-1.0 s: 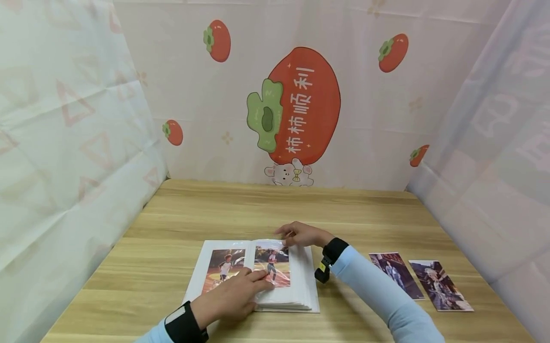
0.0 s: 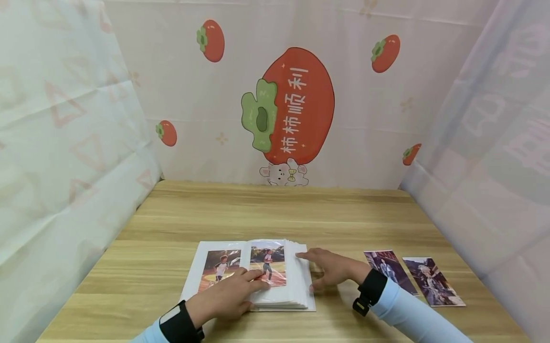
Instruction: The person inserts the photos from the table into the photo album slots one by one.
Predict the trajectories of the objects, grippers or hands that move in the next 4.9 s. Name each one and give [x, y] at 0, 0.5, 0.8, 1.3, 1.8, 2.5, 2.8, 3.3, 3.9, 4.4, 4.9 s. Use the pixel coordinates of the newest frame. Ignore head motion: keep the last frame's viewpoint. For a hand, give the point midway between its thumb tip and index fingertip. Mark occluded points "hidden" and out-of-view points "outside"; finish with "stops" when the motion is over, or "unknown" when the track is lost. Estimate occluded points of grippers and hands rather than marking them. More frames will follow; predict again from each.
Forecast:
photo of a person on an orange sports court: [268, 266] [268, 266] [267, 265] [266, 263] [256, 249] hidden hidden hidden hidden hidden hidden
left hand: [257, 298] [259, 301] [259, 299] [257, 292] [247, 280] [243, 270] [233, 267] [203, 275] [197, 290] [196, 300] [197, 303]

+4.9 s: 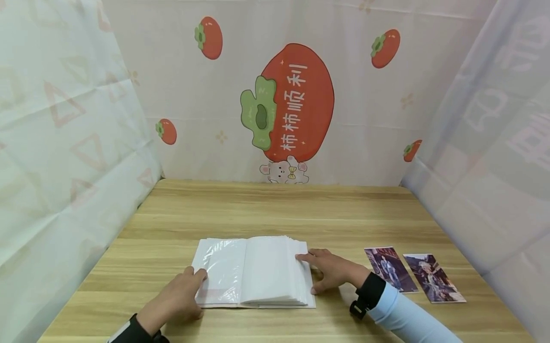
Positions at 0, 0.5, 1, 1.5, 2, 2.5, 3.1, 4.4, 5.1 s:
purple photo of a standing person in blue: [391, 270] [391, 270] [391, 270] [389, 269] [386, 268] [385, 268] [379, 263] [370, 260] [352, 244]
right hand: [300, 275] [322, 254] [361, 250] [378, 260] [376, 262] [375, 261] [374, 249] [370, 241] [358, 227]

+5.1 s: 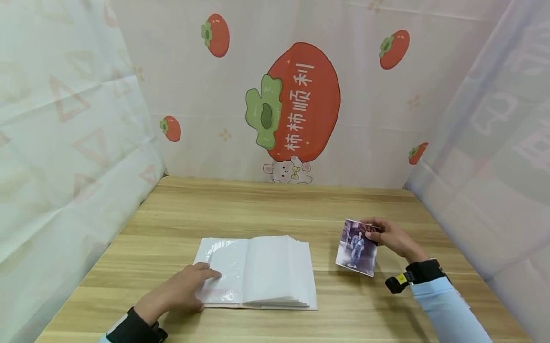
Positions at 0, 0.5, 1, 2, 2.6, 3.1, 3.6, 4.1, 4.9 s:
purple photo of a standing person in blue: [358, 248] [338, 226] [313, 211] [262, 212] [251, 216] [250, 217] [248, 221] [247, 223] [243, 226]
left hand: [204, 295] [209, 296] [211, 297] [218, 288] stops
right hand: [361, 230] [345, 213] [323, 203] [274, 209] [265, 212] [263, 214] [259, 213] [256, 212] [248, 214]

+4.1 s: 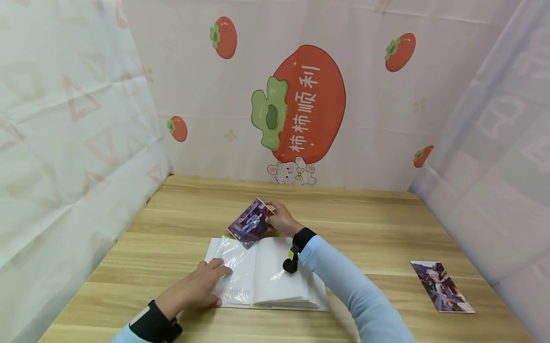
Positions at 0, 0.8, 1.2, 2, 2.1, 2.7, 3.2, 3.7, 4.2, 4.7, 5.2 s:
purple photo of a standing person in blue: [251, 223] [247, 226] [246, 227] [240, 236] [241, 236] [238, 244] [236, 254] [236, 258] [234, 266] stops
right hand: [261, 212] [253, 213] [252, 215] [249, 222] [248, 222] [244, 231] [241, 240] [240, 243] [241, 249] [241, 248] [252, 246]

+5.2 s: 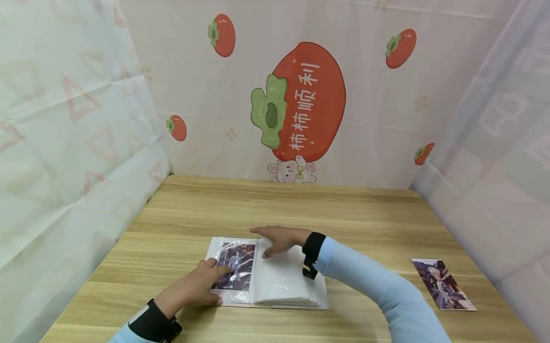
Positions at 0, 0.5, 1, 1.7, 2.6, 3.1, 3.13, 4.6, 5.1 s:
left hand: [222, 289] [222, 289] [222, 289] [224, 288] [264, 312] stops
right hand: [252, 245] [290, 246] [304, 266] [307, 273] [307, 272] [307, 272] [307, 272] [430, 265] unknown

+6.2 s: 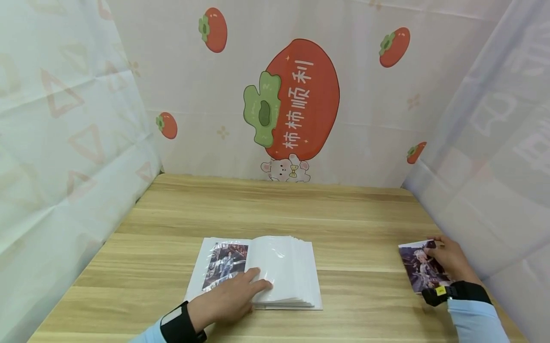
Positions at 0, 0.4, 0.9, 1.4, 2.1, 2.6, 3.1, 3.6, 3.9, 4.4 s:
purple photo of a pale-haired person: [425, 266] [398, 249] [364, 234] [329, 226] [303, 211] [288, 214] [285, 218] [285, 220] [283, 220] [278, 221]
left hand: [258, 300] [259, 298] [259, 299] [260, 298] [260, 298] [260, 298] [260, 299] [257, 309] [255, 315] [255, 315]
right hand: [425, 244] [406, 231] [374, 223] [340, 220] [316, 211] [301, 214] [298, 215] [296, 212] [292, 209] [285, 205]

